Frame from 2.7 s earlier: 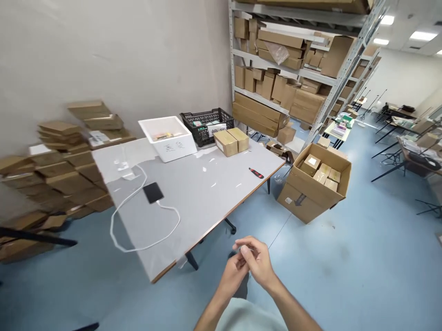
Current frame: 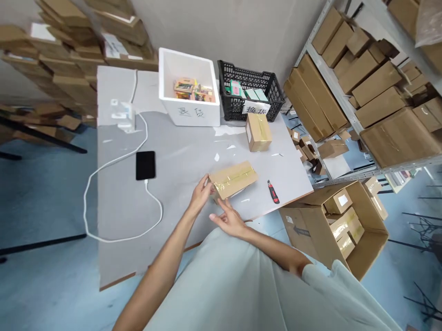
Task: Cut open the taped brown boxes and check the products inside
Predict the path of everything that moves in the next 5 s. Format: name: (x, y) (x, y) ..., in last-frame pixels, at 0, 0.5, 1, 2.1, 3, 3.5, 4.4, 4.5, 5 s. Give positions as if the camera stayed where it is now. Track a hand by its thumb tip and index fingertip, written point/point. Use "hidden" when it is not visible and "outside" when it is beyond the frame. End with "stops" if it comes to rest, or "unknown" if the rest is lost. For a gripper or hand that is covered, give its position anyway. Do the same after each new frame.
taped brown cardboard box: (233, 179) (229, 182) (227, 182) (234, 187) (231, 192) (227, 188) (233, 187) (235, 185) (230, 196)
left hand: (213, 182)/(209, 173) (207, 210)/(204, 200) (217, 200)/(204, 192) (219, 214)/(209, 202) (209, 208)/(204, 199) (211, 214)/(205, 201) (215, 210)/(211, 202) (218, 208)/(214, 200) (214, 202)/(208, 196)
right hand: (208, 218)/(216, 200) (257, 181)/(258, 178) (247, 188)/(249, 181) (258, 193)/(256, 190) (254, 193)/(251, 190) unknown

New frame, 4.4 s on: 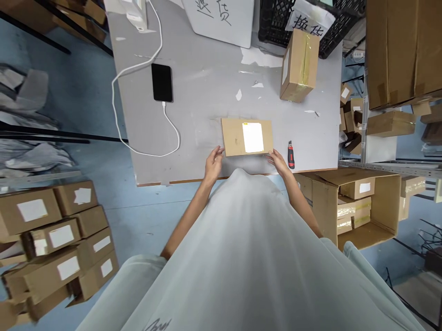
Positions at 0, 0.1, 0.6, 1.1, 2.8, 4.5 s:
taped brown cardboard box: (247, 137) (250, 135) (242, 145) (248, 141) (261, 145) (256, 150)
left hand: (224, 154)/(221, 145) (227, 154)/(224, 144) (224, 146)/(219, 138) (220, 143)/(218, 136) unknown
right hand: (268, 150)/(266, 147) (271, 149)/(268, 148) (266, 149)/(266, 141) (275, 140)/(271, 138) (287, 144)/(286, 138) (272, 145)/(270, 137)

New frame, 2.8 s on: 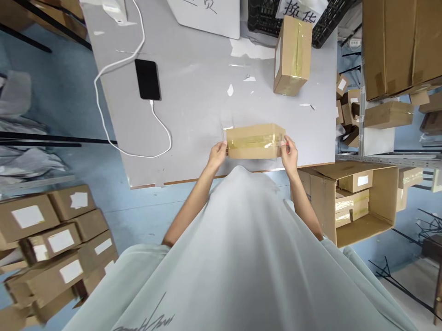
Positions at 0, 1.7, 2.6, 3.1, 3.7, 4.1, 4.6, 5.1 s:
taped brown cardboard box: (255, 142) (249, 147) (255, 149) (246, 147) (239, 150) (237, 146) stops
taped brown cardboard box: (293, 55) (293, 55) (293, 55) (293, 55) (293, 55) (294, 53) (305, 69) (313, 56)
right hand: (281, 140)/(280, 133) (265, 141)/(263, 133) (286, 141)/(285, 137) (271, 143)/(268, 136) (269, 121)/(282, 116) (272, 65)/(297, 66) (291, 80)/(310, 73) (287, 117)/(301, 114)

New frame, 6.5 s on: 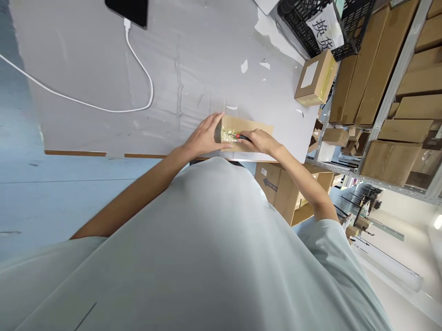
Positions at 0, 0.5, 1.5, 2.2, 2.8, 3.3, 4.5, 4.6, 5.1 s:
taped brown cardboard box: (245, 135) (245, 135) (245, 136) (249, 136) (261, 138) (259, 138) (278, 143) (279, 143) (283, 143)
red and black utility knife: (243, 137) (241, 137) (236, 134) (261, 137) (279, 141) (277, 142) (297, 142) stops
left hand: (234, 148)/(224, 112) (233, 148)/(224, 112) (234, 146)/(225, 114) (235, 143)/(213, 110) (247, 125)/(220, 110) (238, 123)/(225, 112) (257, 131)/(255, 130) (258, 131)/(255, 130) (266, 138)/(262, 132)
right hand: (237, 140)/(239, 138) (236, 139)/(238, 138) (235, 136)/(238, 136) (253, 137)/(254, 138) (273, 142)/(271, 142) (271, 143)/(266, 142) (291, 141)/(290, 132) (290, 141)/(290, 132) (287, 143)/(288, 131)

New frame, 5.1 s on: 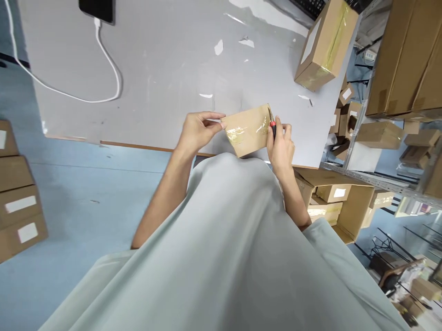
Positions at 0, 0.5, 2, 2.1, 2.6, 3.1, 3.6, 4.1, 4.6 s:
taped brown cardboard box: (247, 130) (251, 128) (252, 132) (254, 134) (253, 131) (257, 133) (248, 127) (248, 127) (250, 130)
red and black utility knife: (274, 127) (238, 142) hidden (235, 152) (245, 154) (276, 149) (277, 141) (276, 137) (276, 145)
left hand: (228, 125)/(225, 117) (229, 124)/(226, 118) (228, 127)/(228, 122) (229, 128)/(228, 123) (229, 122)/(227, 117) (255, 126)/(259, 118) (268, 137)/(273, 127) (272, 137)/(275, 128) (272, 138)/(274, 134)
right hand: (262, 133)/(267, 116) (237, 145)/(231, 130) unknown

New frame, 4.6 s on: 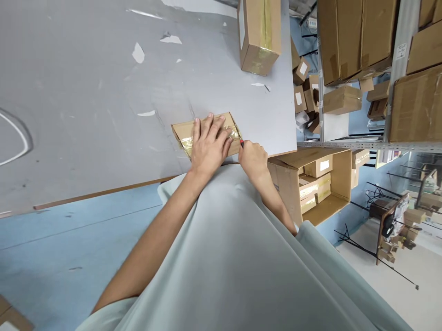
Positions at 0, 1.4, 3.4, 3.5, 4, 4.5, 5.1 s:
taped brown cardboard box: (207, 136) (209, 139) (209, 140) (209, 141) (189, 143) (211, 131) (207, 133)
red and black utility knife: (242, 143) (249, 119) (265, 131) (268, 130) (237, 150) (240, 123) (234, 131)
left hand: (234, 137)/(235, 132) (200, 149)/(171, 127) (199, 153)/(176, 126) (196, 153)/(173, 126) (157, 157)/(138, 137) (199, 147)/(186, 133) (174, 131)/(172, 123)
right hand: (243, 147)/(240, 149) (241, 122)/(241, 123) (254, 133)/(255, 134) (258, 135)/(259, 135) (226, 135)/(234, 147) (234, 124)/(234, 124) (225, 133)/(228, 123)

